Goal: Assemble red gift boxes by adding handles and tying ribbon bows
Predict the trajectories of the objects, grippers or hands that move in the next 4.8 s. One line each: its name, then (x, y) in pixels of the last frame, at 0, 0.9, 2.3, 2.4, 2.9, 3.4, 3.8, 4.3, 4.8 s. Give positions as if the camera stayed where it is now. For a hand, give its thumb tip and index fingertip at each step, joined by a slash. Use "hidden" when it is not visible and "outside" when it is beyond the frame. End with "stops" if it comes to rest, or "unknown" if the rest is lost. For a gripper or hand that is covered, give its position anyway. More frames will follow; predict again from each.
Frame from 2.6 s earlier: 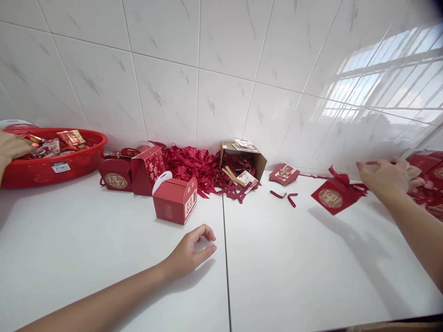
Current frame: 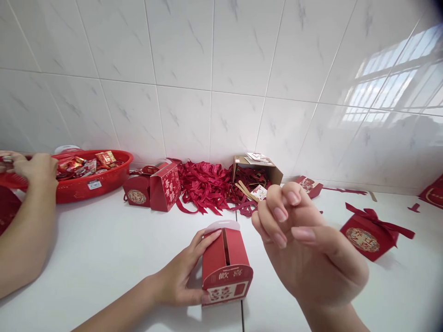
red gift box with white handle: (226, 266) hidden (226, 266) (226, 266) (226, 267) (226, 266) (227, 265) (232, 258) (252, 209)
right hand: (299, 233)/(303, 213) (293, 224)/(323, 226) (307, 252)/(323, 249) (313, 246)/(324, 247) (297, 244)/(318, 246) (301, 230)/(317, 227) (342, 195)/(360, 203) (365, 177)/(380, 179) (286, 185)/(295, 186)

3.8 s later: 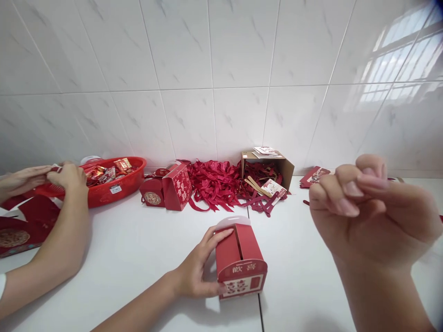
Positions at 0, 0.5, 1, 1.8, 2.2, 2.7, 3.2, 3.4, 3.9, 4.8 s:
red gift box with white handle: (240, 259) (245, 252) (258, 203) stops
left hand: (227, 296)/(233, 231) (235, 283)/(233, 227) (244, 204)/(243, 209) (248, 227)/(259, 233) (251, 230)/(255, 242) (258, 229)/(263, 248) (257, 188)/(253, 156) (209, 155)/(260, 162) (215, 156)/(274, 170) (265, 204)/(274, 200)
right hand: (357, 183)/(380, 190) (386, 161)/(406, 161) (294, 176)/(304, 177) (266, 221)/(282, 212) (265, 221)/(281, 213) (268, 220)/(282, 214) (245, 232)/(240, 174) (214, 257)/(226, 188) (205, 279)/(229, 192) (282, 201)/(280, 206)

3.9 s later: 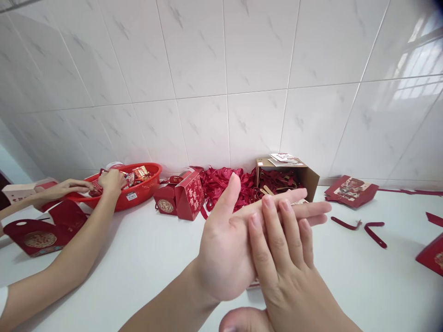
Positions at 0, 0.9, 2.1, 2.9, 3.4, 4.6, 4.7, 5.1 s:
left hand: (233, 172)/(309, 189) (308, 249)/(328, 251) (279, 226)/(277, 235) (272, 215)/(270, 232) (296, 249)/(323, 269) (281, 237)/(282, 263) (281, 240)/(286, 264) (288, 265)/(304, 284)
right hand: (219, 328)/(250, 217) (342, 254)/(339, 262) (296, 237)/(289, 239) (293, 208)/(289, 211) (344, 250)/(347, 270) (396, 206)/(388, 237) (397, 205)/(389, 238) (407, 212)/(387, 240)

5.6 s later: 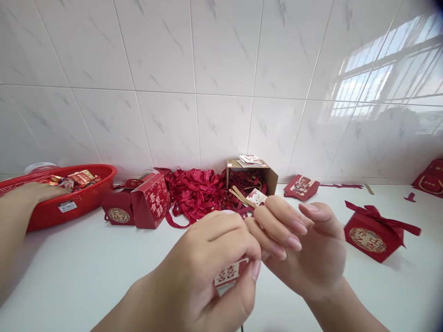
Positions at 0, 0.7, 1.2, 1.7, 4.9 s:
left hand: (248, 260)/(266, 277) (223, 222)/(209, 243) (207, 204)/(198, 224) (212, 200)/(202, 224) (301, 290)/(325, 259)
right hand: (305, 204)/(304, 232) (296, 204)/(300, 234) (297, 199)/(300, 230) (292, 195)/(304, 232) (294, 194)/(244, 188)

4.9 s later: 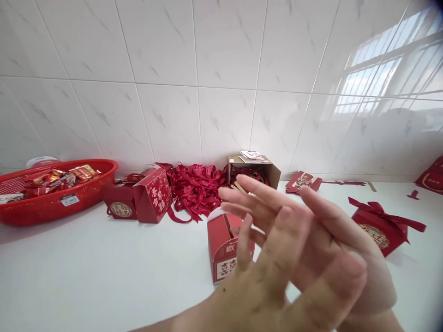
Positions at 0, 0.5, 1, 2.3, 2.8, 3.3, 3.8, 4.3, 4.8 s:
right hand: (304, 186)/(252, 179) (253, 242)/(246, 219) (254, 256)/(250, 227) (267, 249)/(261, 220) (340, 164)/(339, 158) (272, 185)/(264, 186) (240, 241)/(233, 227) (240, 242)/(242, 242) (231, 241)/(227, 236)

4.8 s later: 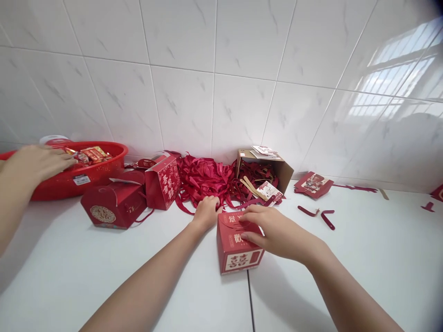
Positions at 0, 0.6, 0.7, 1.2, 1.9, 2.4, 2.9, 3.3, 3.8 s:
left hand: (223, 206)/(219, 206) (218, 202)/(211, 196) (214, 204)/(208, 197) (210, 221)/(204, 208) (204, 215)/(195, 201) (207, 217)/(200, 201) (208, 219)/(204, 202) (207, 232)/(213, 225) (205, 236)/(212, 230)
right hand: (245, 234)/(239, 228) (245, 229)/(240, 220) (256, 210)/(252, 199) (430, 236)/(369, 190) unknown

